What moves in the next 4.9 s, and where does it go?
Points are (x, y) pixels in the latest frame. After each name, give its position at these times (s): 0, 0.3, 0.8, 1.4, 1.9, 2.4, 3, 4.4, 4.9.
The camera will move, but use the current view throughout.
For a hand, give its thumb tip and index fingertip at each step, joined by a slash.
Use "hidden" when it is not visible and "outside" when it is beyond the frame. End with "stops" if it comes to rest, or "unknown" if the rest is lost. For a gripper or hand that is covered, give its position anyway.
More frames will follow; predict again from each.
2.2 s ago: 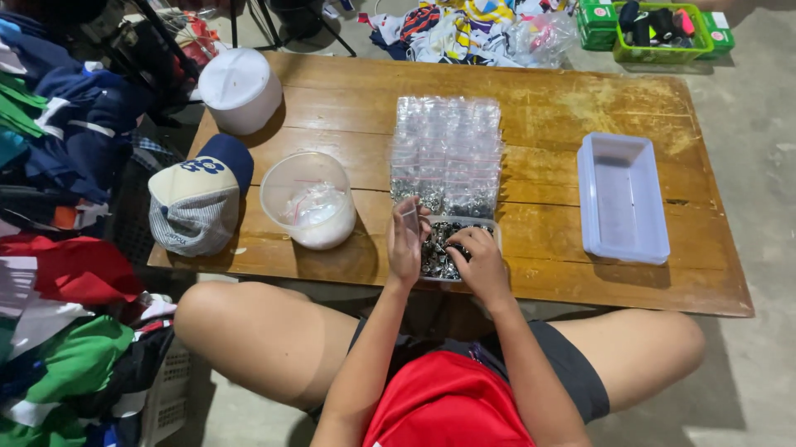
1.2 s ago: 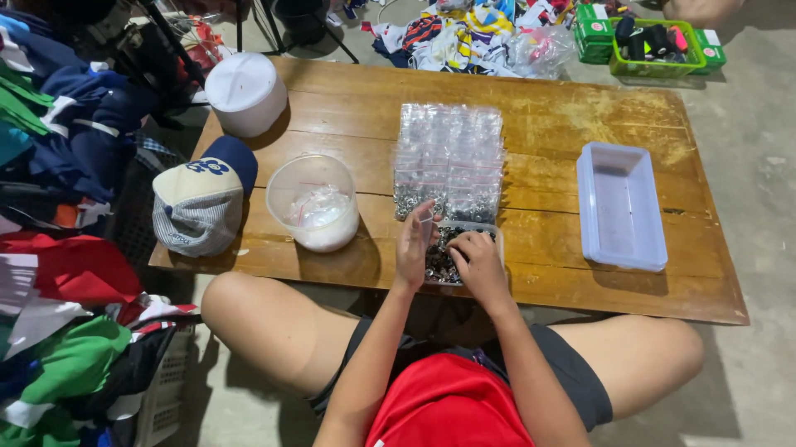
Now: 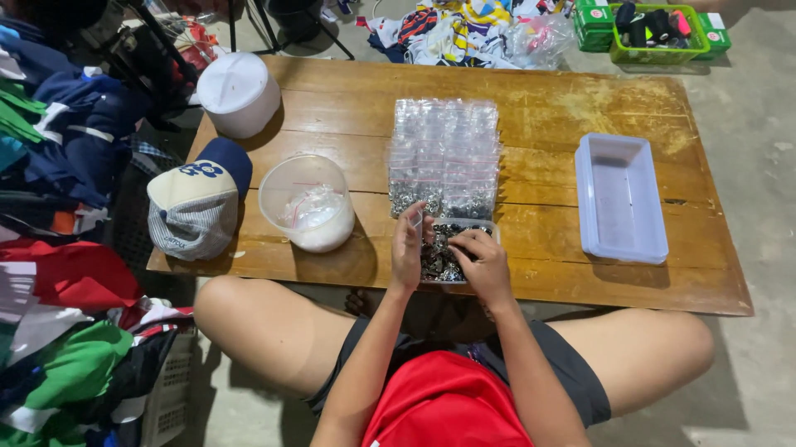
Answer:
small clear zip bag: (415, 226) (419, 227) (428, 237) (426, 232) (440, 242) (446, 240) (448, 239) (417, 227) (427, 228)
left hand: (407, 227)/(426, 205) (415, 230)/(426, 205) (451, 246)/(432, 204) (443, 236)/(428, 203) (466, 256)/(449, 218) (465, 253)/(450, 217) (466, 250)/(452, 218) (419, 225)/(427, 210) (434, 230)/(435, 204)
right hand: (448, 247)/(446, 242) (452, 243)/(451, 239) (458, 242)/(458, 236) (464, 240)/(461, 233) (468, 225)/(468, 219) (467, 231)/(460, 224) (477, 231)/(464, 222) (459, 247)/(452, 239) (458, 246)/(457, 240)

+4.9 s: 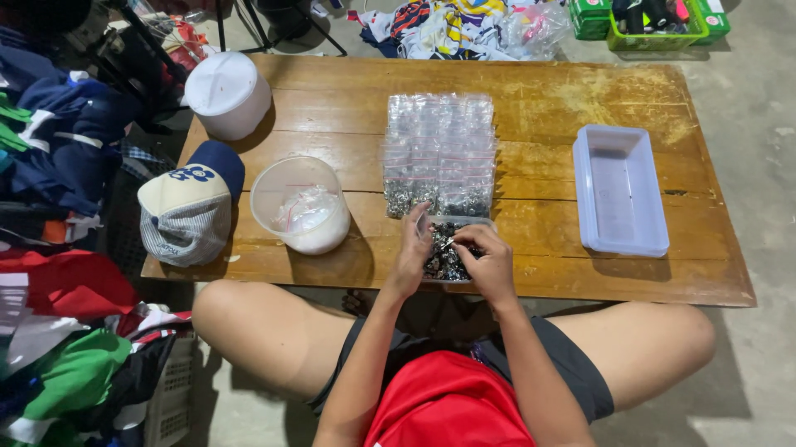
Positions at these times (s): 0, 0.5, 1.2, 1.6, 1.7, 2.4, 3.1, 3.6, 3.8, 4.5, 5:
small clear zip bag: (423, 227) (434, 239) (439, 240) (425, 234) (424, 234) (400, 229) (407, 237) (410, 237) (410, 236) (414, 232) (414, 229)
left hand: (430, 230)/(430, 202) (457, 246)/(440, 227) (458, 248)/(450, 221) (424, 230)/(438, 212) (406, 223)/(432, 208) (431, 239)/(404, 191) (386, 223)/(413, 203) (391, 225)/(410, 201) (392, 225)/(409, 202) (406, 228)/(414, 203) (416, 233)/(420, 206)
right hand: (455, 244)/(454, 238) (462, 237)/(466, 232) (450, 236)/(458, 233) (472, 228)/(468, 227) (469, 229)/(467, 228) (453, 248)/(448, 239) (464, 238)/(460, 233) (451, 250)/(450, 246) (455, 241)/(455, 239) (458, 255)/(451, 241) (466, 246)/(459, 239)

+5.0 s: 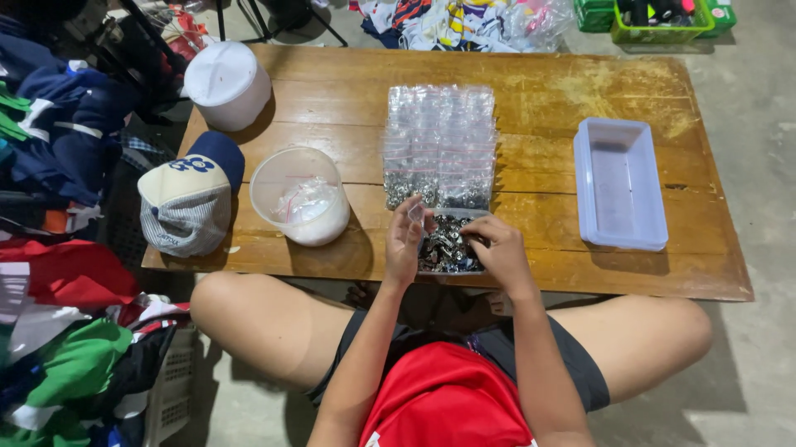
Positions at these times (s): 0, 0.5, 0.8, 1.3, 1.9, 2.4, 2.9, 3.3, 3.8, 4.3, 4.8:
small clear zip bag: (414, 221) (432, 228) (441, 231) (438, 233) (433, 229) (412, 229) (418, 224) stops
small dark metal fastener: hidden (473, 208) (457, 204) (456, 218) hidden hidden hidden hidden hidden hidden hidden
left hand: (416, 224)/(420, 198) (444, 235)/(434, 203) (460, 246)/(447, 209) (459, 244)/(447, 209) (445, 232)/(444, 208) (380, 211)/(410, 191) (433, 237)/(417, 189) (424, 222)/(420, 194) (402, 216)/(425, 198) (421, 220)/(432, 199) (417, 224)/(427, 199)
right hand: (466, 239)/(459, 231) (475, 213)/(479, 200) (463, 210)/(465, 200) (467, 223)/(463, 213) (478, 223)/(474, 210) (468, 261)/(463, 236) (455, 249)/(452, 236) (459, 245)/(455, 238) (469, 230)/(471, 220) (466, 234)/(468, 224) (460, 235)/(452, 228)

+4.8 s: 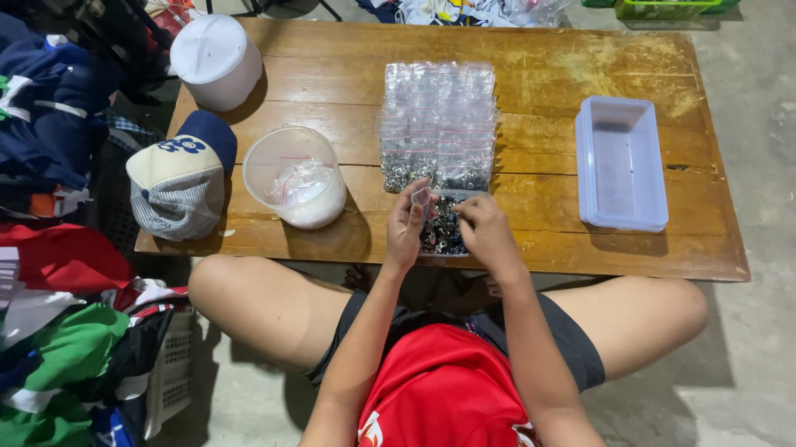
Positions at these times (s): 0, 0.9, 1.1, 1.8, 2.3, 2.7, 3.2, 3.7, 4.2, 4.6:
small clear zip bag: (420, 205) (426, 208) (437, 215) (449, 219) (447, 221) (445, 220) (446, 218) (454, 218) (407, 209) (386, 206)
left hand: (416, 206)/(426, 181) (438, 216)/(431, 183) (460, 230)/(440, 185) (466, 230)/(455, 196) (466, 232)/(458, 198) (463, 230)/(455, 195) (466, 227)/(438, 181) (458, 229)/(447, 224) (413, 201)/(413, 201) (366, 193)/(389, 177)
right hand: (459, 218)/(451, 210) (456, 216)/(454, 207) (460, 214)/(461, 202) (467, 211)/(469, 199) (464, 213)/(457, 201) (459, 212)/(460, 192) (440, 240)/(441, 231) (446, 233)/(447, 210) (453, 231)/(456, 207) (426, 236)/(417, 221)

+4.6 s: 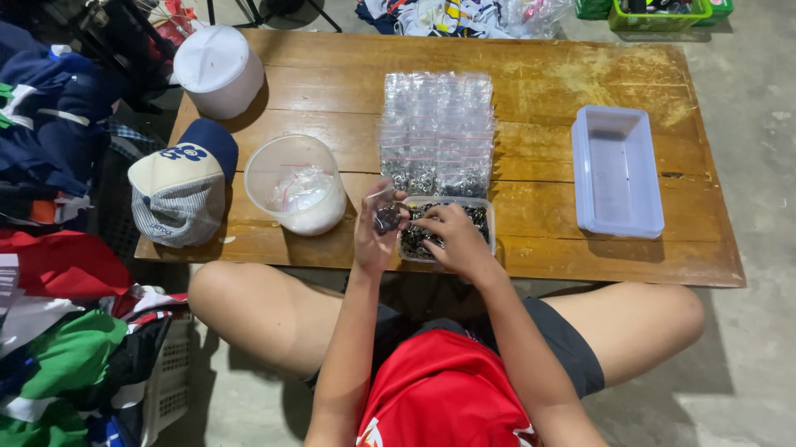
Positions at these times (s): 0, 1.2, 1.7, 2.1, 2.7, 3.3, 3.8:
small clear zip bag: (386, 212) (422, 206) (418, 208) (421, 210) (440, 221) stops
small metal fastener: hidden (477, 220) (473, 218) (470, 216) (464, 212) hidden hidden
left hand: (366, 199)/(389, 183) (423, 215)/(428, 189) (432, 213)/(422, 183) (436, 216)/(424, 184) (459, 236)/(447, 200) (460, 235)/(450, 204) (465, 229)/(441, 188)
right hand: (425, 242)/(417, 227) (486, 208)/(477, 196) (458, 240)/(453, 228) (457, 236)/(457, 230) (465, 211)/(464, 205) (476, 197)/(444, 191) (440, 238)/(438, 205)

